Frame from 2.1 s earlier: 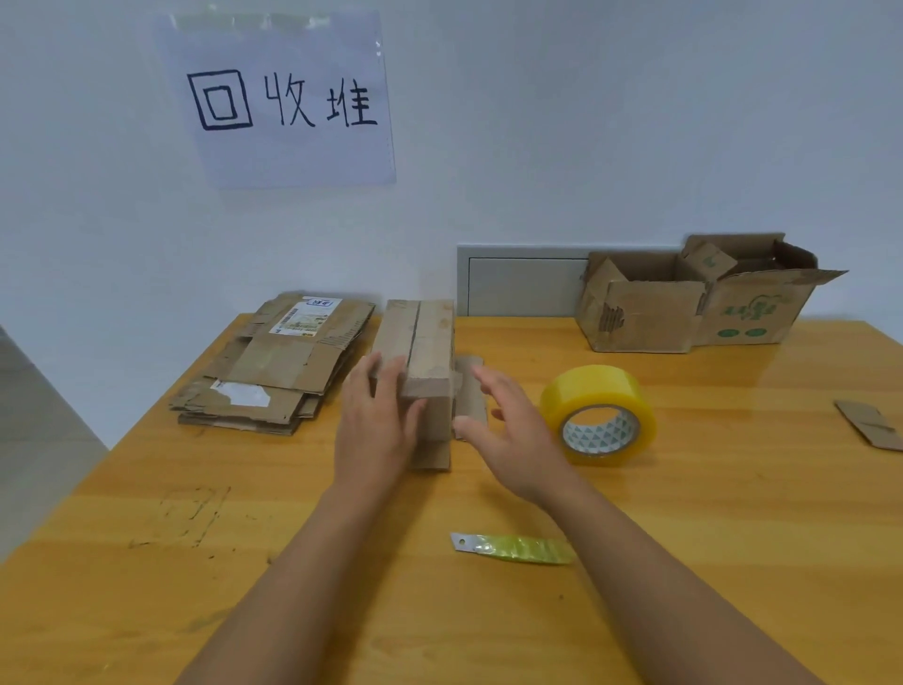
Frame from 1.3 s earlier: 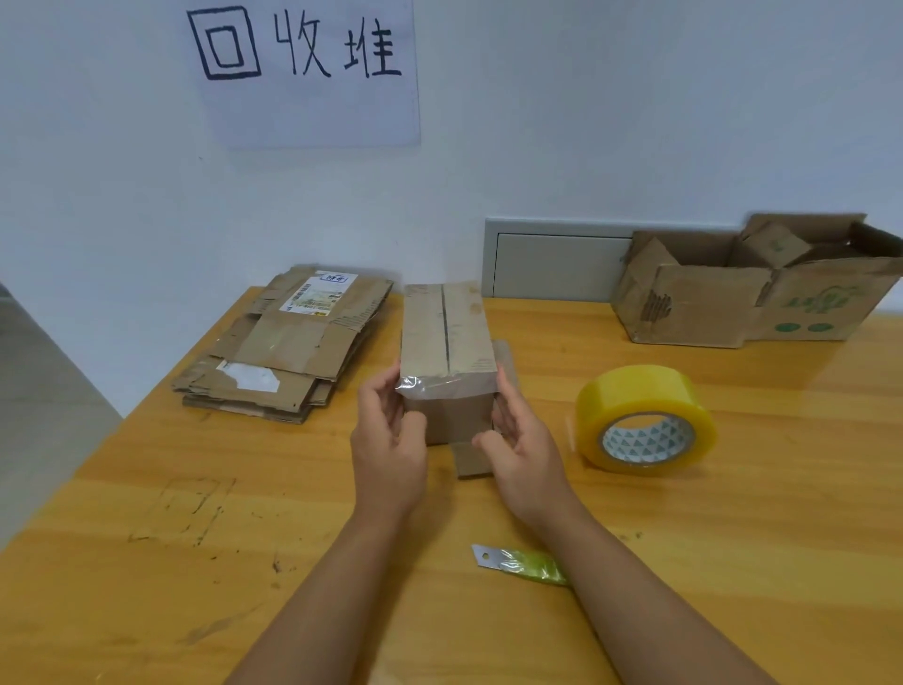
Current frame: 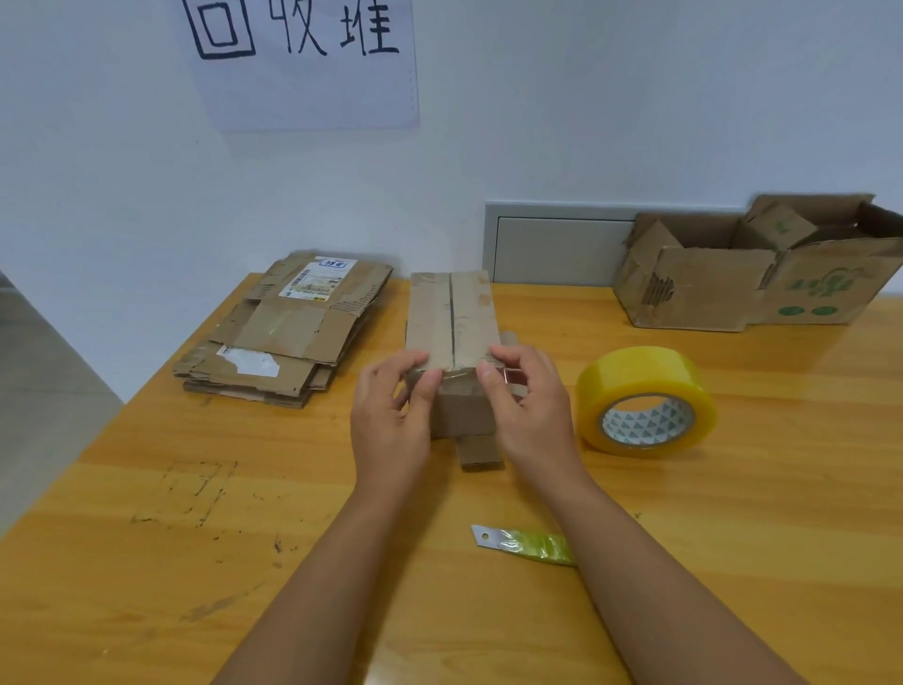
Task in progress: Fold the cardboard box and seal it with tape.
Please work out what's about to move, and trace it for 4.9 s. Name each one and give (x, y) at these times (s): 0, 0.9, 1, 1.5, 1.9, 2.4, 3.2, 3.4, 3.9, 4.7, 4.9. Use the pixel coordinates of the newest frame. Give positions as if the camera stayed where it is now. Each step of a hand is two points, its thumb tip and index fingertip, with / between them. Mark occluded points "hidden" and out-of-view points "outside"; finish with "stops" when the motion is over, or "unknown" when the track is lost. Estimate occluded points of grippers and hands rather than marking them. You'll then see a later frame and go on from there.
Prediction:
small brown cardboard box: (454, 359) (453, 360) (454, 362) (453, 361) (453, 361) (436, 345) (437, 344) (435, 345) (449, 358) (446, 349) (452, 348)
left hand: (431, 372)/(428, 354) (417, 379)/(405, 348) (407, 382)/(407, 354) (398, 372)/(410, 357) (395, 367)/(408, 357) (445, 390)/(449, 353) (451, 381)/(448, 358) (450, 384)/(450, 362) (437, 386)/(445, 377) (453, 361)/(439, 338) (437, 361)/(433, 330)
right hand: (483, 366)/(486, 352) (491, 379)/(489, 346) (496, 378)/(491, 344) (503, 380)/(494, 343) (501, 381)/(494, 342) (451, 420)/(460, 396) (487, 399)/(479, 399) (496, 385)/(486, 379) (485, 290)/(507, 265) (496, 352)/(489, 334) (495, 352)/(488, 340)

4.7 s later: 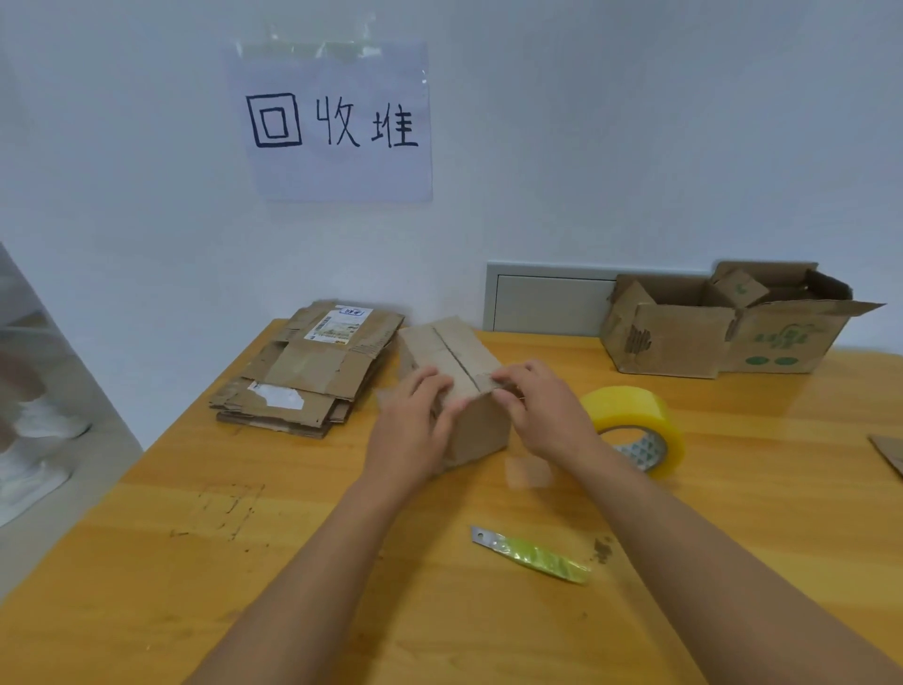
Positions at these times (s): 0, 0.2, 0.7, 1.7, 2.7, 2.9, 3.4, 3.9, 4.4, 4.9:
roll of clear yellowish packing tape: (629, 431) (629, 431) (629, 431) (679, 446) (721, 459) (704, 459) (685, 461) (684, 441) (635, 414) (615, 412)
left hand: (459, 396)/(448, 377) (446, 396)/(443, 370) (464, 403)/(466, 382) (537, 462)/(536, 441) (545, 467)/(553, 449) (543, 466)/(539, 456) (544, 458)/(549, 463) (499, 433)/(509, 436) (459, 462)/(488, 400) (441, 453)/(449, 440)
right hand: (496, 389)/(490, 374) (496, 389)/(489, 379) (499, 389)/(490, 375) (609, 401)/(645, 397) (678, 397)/(712, 427) (677, 412)/(696, 436) (646, 403)/(695, 442) (656, 367)/(702, 414) (622, 337)/(672, 393) (623, 344)/(648, 392)

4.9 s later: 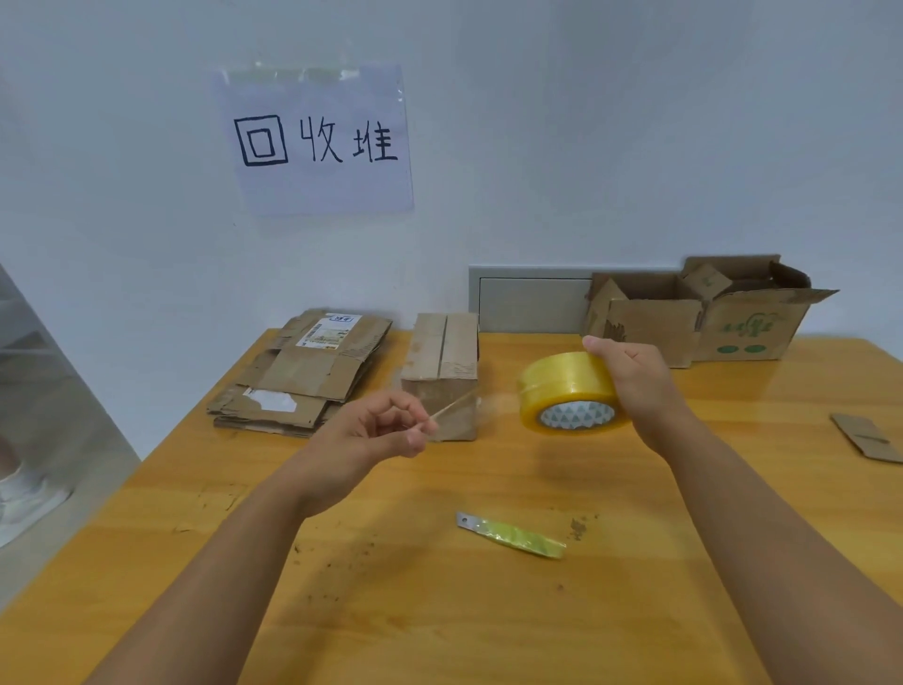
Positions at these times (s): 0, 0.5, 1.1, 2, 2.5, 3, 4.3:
roll of clear yellowish packing tape: (570, 393) (570, 405) (547, 383) (547, 388) (547, 397) (553, 405) (615, 418)
left hand: (421, 440)/(428, 428) (401, 430)/(431, 419) (394, 367)/(396, 374) (409, 365)/(386, 365) (409, 366)/(416, 354) (443, 418)/(448, 382) (453, 407)/(468, 371)
right hand: (585, 335)/(608, 377) (580, 344)/(592, 379) (567, 326)/(578, 369) (551, 334)/(578, 367) (552, 343)/(575, 372) (535, 344)/(546, 363) (637, 418)/(644, 378)

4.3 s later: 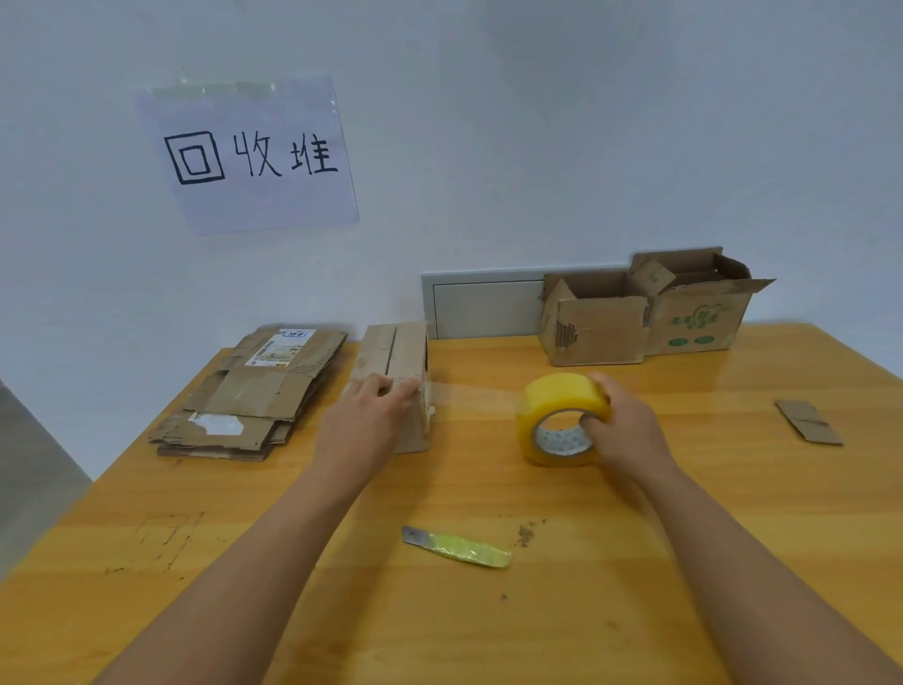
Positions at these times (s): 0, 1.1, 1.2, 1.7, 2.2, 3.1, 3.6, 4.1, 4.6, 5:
yellow-green utility knife: (456, 547) (451, 545) (458, 536) (528, 385) (507, 379) (441, 409) (451, 410) (443, 418) (442, 481) (440, 544)
roll of clear yellowish packing tape: (563, 419) (595, 417) (595, 417) (588, 417) (522, 423) (530, 417) stops
left hand: (399, 419)/(412, 382) (396, 425)/(410, 384) (394, 426)/(409, 384) (399, 426)/(411, 386) (407, 417)/(407, 385) (405, 409)/(406, 382) (385, 398)/(401, 384) (388, 401)/(401, 383) stops
right hand: (584, 419)/(590, 377) (437, 554)/(450, 531) (444, 550)/(456, 526) (526, 374)/(536, 364) (519, 386)/(502, 366) (420, 409)/(432, 392) (437, 410)/(438, 385) (433, 417)/(429, 397) (437, 482)/(439, 471) (438, 511)/(440, 503)

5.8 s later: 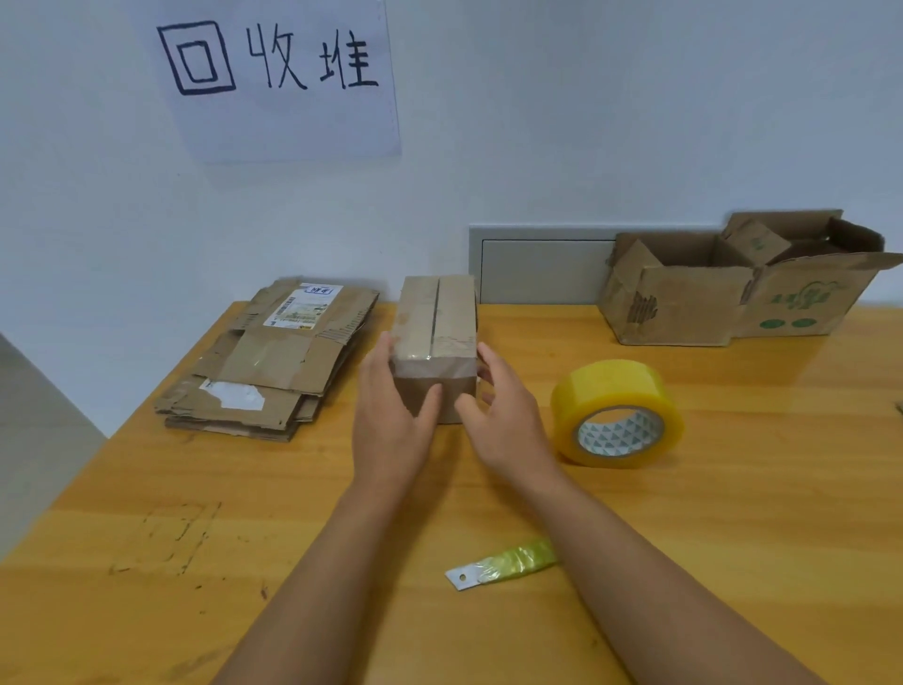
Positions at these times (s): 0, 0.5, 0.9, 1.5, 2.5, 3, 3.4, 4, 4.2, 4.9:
small brown cardboard box: (436, 349) (434, 347) (436, 351) (433, 347) (431, 348) (431, 348) (431, 348) (429, 348) (418, 331) (406, 331)
left hand: (437, 387)/(385, 332) (412, 400)/(378, 345) (406, 389)/(393, 348) (417, 349)/(405, 350) (425, 368)/(398, 352) (381, 370)/(398, 348) (376, 360)/(398, 348) (381, 350)/(405, 347) (401, 342)/(388, 340) (298, 322)/(274, 297)
right hand: (462, 397)/(473, 339) (463, 406)/(479, 344) (470, 395)/(486, 341) (449, 342)/(457, 359) (452, 367)/(459, 351) (478, 364)/(461, 342) (482, 354)/(463, 349) (480, 354)/(462, 350) (468, 358)/(448, 346) (489, 338)/(505, 309)

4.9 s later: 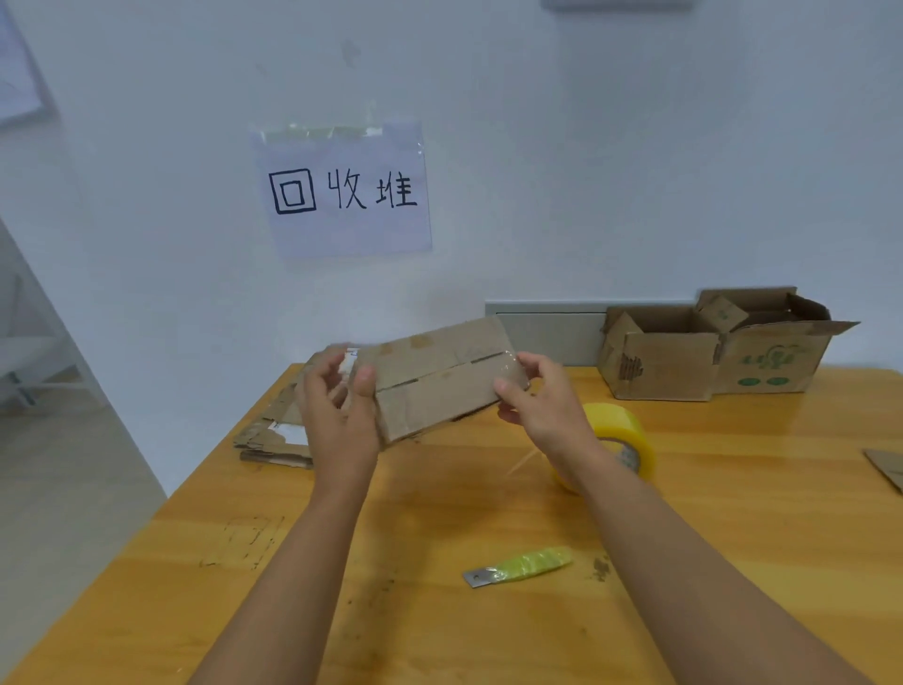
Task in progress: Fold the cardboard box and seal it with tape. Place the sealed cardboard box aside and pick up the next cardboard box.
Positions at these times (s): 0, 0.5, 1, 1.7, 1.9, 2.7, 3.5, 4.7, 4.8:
small brown cardboard box: (435, 376) (458, 364) (602, 333) (834, 471) (829, 502) (817, 426) (825, 388) (719, 388) (719, 388)
left hand: (365, 367)/(350, 350) (379, 378)/(369, 345) (526, 357)/(511, 326) (756, 511)/(761, 495) (711, 513)/(738, 521) (789, 490)/(772, 443) (801, 464)/(784, 399) (379, 459)/(364, 424) (372, 449)/(360, 415)
right hand: (495, 383)/(507, 362) (528, 378)/(554, 393) (706, 368)/(717, 396) outside outside (888, 469)/(880, 440) (844, 430)/(880, 400) (408, 487)/(415, 433) (401, 491)/(408, 442)

